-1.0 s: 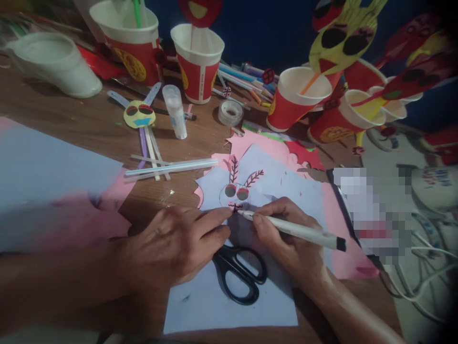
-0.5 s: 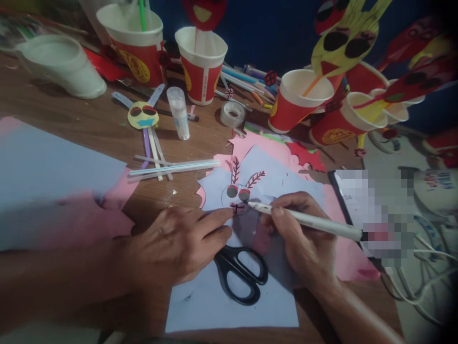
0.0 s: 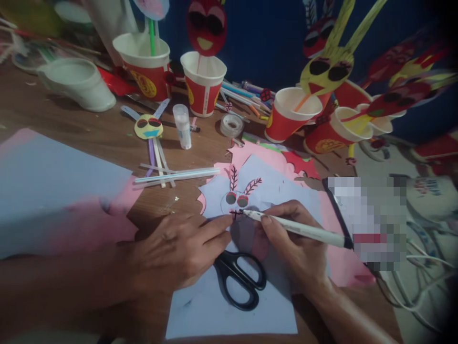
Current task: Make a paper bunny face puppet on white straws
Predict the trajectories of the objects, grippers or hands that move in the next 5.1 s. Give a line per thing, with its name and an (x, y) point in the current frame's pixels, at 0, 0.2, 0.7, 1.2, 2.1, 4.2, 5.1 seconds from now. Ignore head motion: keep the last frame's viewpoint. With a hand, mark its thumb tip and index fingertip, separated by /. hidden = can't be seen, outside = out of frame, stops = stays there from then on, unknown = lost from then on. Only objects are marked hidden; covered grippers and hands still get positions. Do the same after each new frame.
white marker pen: (299, 228) (297, 227) (293, 231) (290, 232) (291, 232) (315, 212) (322, 218)
right hand: (265, 215)/(269, 218) (264, 215)/(268, 220) (261, 219)/(266, 226) (259, 219)/(263, 226) (258, 221)/(261, 225) (285, 202)/(288, 198) (310, 207)/(293, 200)

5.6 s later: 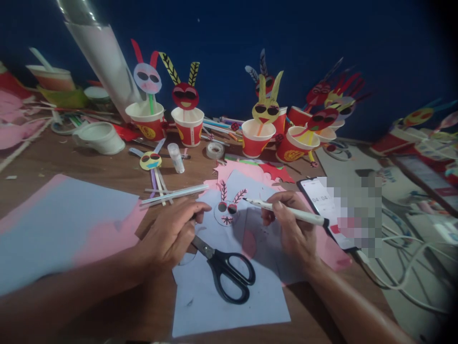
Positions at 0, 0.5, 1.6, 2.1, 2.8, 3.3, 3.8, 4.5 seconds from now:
white marker pen: (286, 211) (284, 211) (261, 222) (254, 229) (245, 237) (242, 244) (239, 242) (241, 233)
black marker cap: hidden (186, 208) (199, 218) (202, 227) (203, 237) (203, 246) (201, 240) (206, 232)
left hand: (192, 220)/(210, 212) (196, 210)/(202, 195) (203, 220)/(215, 218) (207, 230)/(218, 223) (211, 239)/(225, 221) (208, 254)/(218, 234) (215, 245)/(225, 241) (208, 234)/(205, 245)
right hand: (276, 202)/(271, 206) (271, 207)/(269, 205) (258, 221)/(256, 220) (250, 229)/(249, 231) (241, 236)/(241, 237) (239, 242)/(238, 244) (235, 238)/(236, 241) (247, 229)/(245, 232)

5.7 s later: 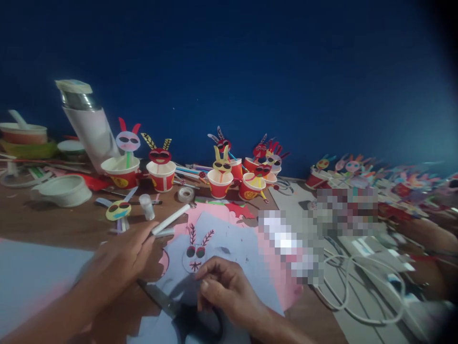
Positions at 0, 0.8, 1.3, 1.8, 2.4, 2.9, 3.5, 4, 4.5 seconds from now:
white marker pen: (167, 223) (172, 236) (169, 239) (169, 238) (169, 239) (169, 240) (172, 236) stops
pink paper circle: hidden hidden (212, 293) (212, 293) (212, 293) (212, 293) (212, 293) (215, 292) (221, 263)
left hand: (152, 241)/(158, 225) (163, 258)/(172, 250) (160, 267)/(149, 285) (160, 262)/(151, 282) (160, 262)/(148, 284) (160, 261)/(150, 282) (173, 287)/(177, 288) (175, 285)/(185, 276) (175, 284)/(185, 275)
right hand: (200, 280)/(197, 280) (200, 280)/(198, 285) (219, 252)/(221, 260) (234, 230)/(236, 235) (217, 254)/(216, 260) (192, 317)/(202, 310) (218, 277)/(214, 274) (219, 288)/(221, 286) (229, 255)/(230, 254)

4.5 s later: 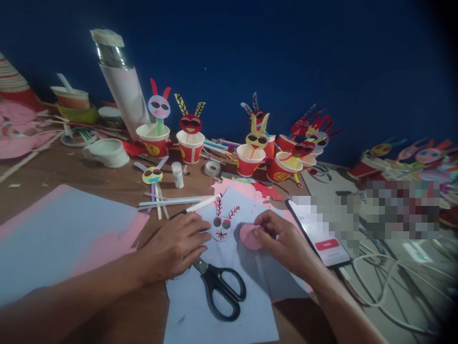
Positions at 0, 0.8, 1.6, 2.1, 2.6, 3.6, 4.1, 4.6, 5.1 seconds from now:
pale blue paper bunny face: (222, 228) (222, 228) (221, 228) (227, 226) (206, 186) (235, 231) (238, 228) (244, 200) (241, 202)
pink paper circle: (250, 236) (251, 234) (252, 239) (255, 225) (254, 226) (247, 216) (246, 221) (244, 227) (244, 227)
bunch of white straws: (174, 202) (174, 202) (174, 202) (174, 202) (174, 202) (174, 202) (174, 202) (174, 202) (192, 199)
left hand: (204, 246)/(213, 240) (204, 246)/(214, 237) (215, 225)/(213, 221) (221, 222)/(220, 222) (201, 178)/(188, 183) (229, 222)/(225, 217) (229, 220)/(226, 231) (185, 185)/(189, 192) (186, 197)/(186, 203)
right hand: (256, 231)/(256, 230) (254, 225)/(255, 239) (252, 228)/(252, 236) (257, 216)/(253, 222) (259, 218)/(253, 214) (250, 228)/(246, 232) (251, 222)/(251, 232) (255, 196)/(253, 201) (258, 206)/(255, 208)

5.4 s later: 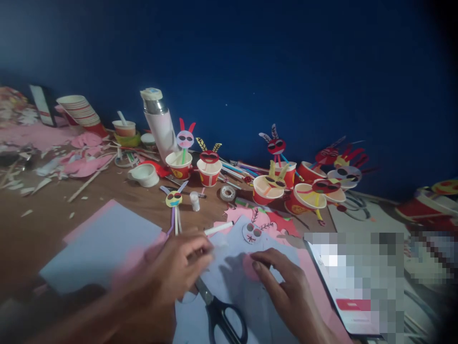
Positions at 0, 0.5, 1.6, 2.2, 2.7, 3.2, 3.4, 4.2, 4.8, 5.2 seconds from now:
bunch of white straws: (213, 247) (232, 311) (252, 310) (249, 312) (250, 312) (258, 307) (267, 297) (264, 297) (255, 294) (255, 296)
yellow bunny puppet on straws: (174, 199) (174, 199) (174, 199) (174, 199) (177, 197) (191, 210) (225, 216) (248, 234) (235, 233) (235, 233)
left hand: (209, 252)/(208, 261) (221, 301)/(228, 296) (158, 246)/(161, 226) (171, 217)/(162, 225) (178, 213)/(170, 219) (184, 239)/(181, 245) (224, 246)/(214, 253) (240, 252)/(239, 267) (247, 261)/(243, 268) (246, 260)/(245, 266)
right hand: (258, 266)/(251, 262) (252, 281)/(246, 287) (248, 277)/(240, 282) (246, 279)/(242, 299) (246, 283)/(243, 300) (263, 271)/(250, 273) (258, 273)/(249, 272) (243, 279)/(259, 294) (237, 294)/(248, 303) (236, 296)/(249, 306)

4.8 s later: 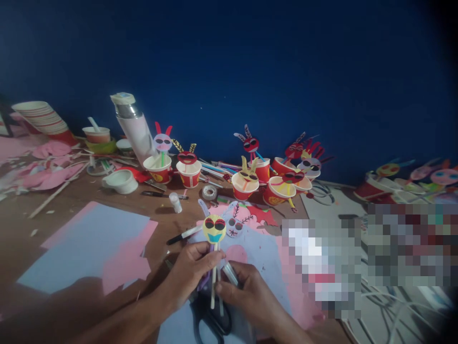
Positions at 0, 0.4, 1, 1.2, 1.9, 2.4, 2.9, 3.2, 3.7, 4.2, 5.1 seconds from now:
bunch of white straws: (234, 282) (233, 284) (231, 285) (230, 284) (230, 287) (231, 282) (230, 282) (230, 285) (229, 284) (234, 284) (259, 254)
yellow bunny puppet on straws: (215, 228) (214, 228) (214, 233) (214, 231) (211, 228) (217, 222) (218, 223) (212, 218) (216, 217) (201, 211) (201, 209)
left hand: (224, 252)/(223, 259) (223, 250)/(224, 257) (221, 250)/(224, 263) (219, 249)/(224, 260) (216, 246)/(221, 259) (221, 254)/(225, 259) (220, 254)/(222, 265) (217, 248)/(216, 256) (218, 250)/(224, 253) (213, 240)/(214, 248) (207, 236)/(214, 233)
right hand: (216, 284)/(227, 291) (215, 285)/(228, 293) (215, 292)/(226, 306) (214, 290)/(226, 304) (213, 297)/(225, 313) (216, 286)/(224, 300) (215, 287)/(222, 300) (213, 295)/(221, 297) (211, 290)/(225, 299) (220, 273)/(222, 288) (249, 250)/(258, 264)

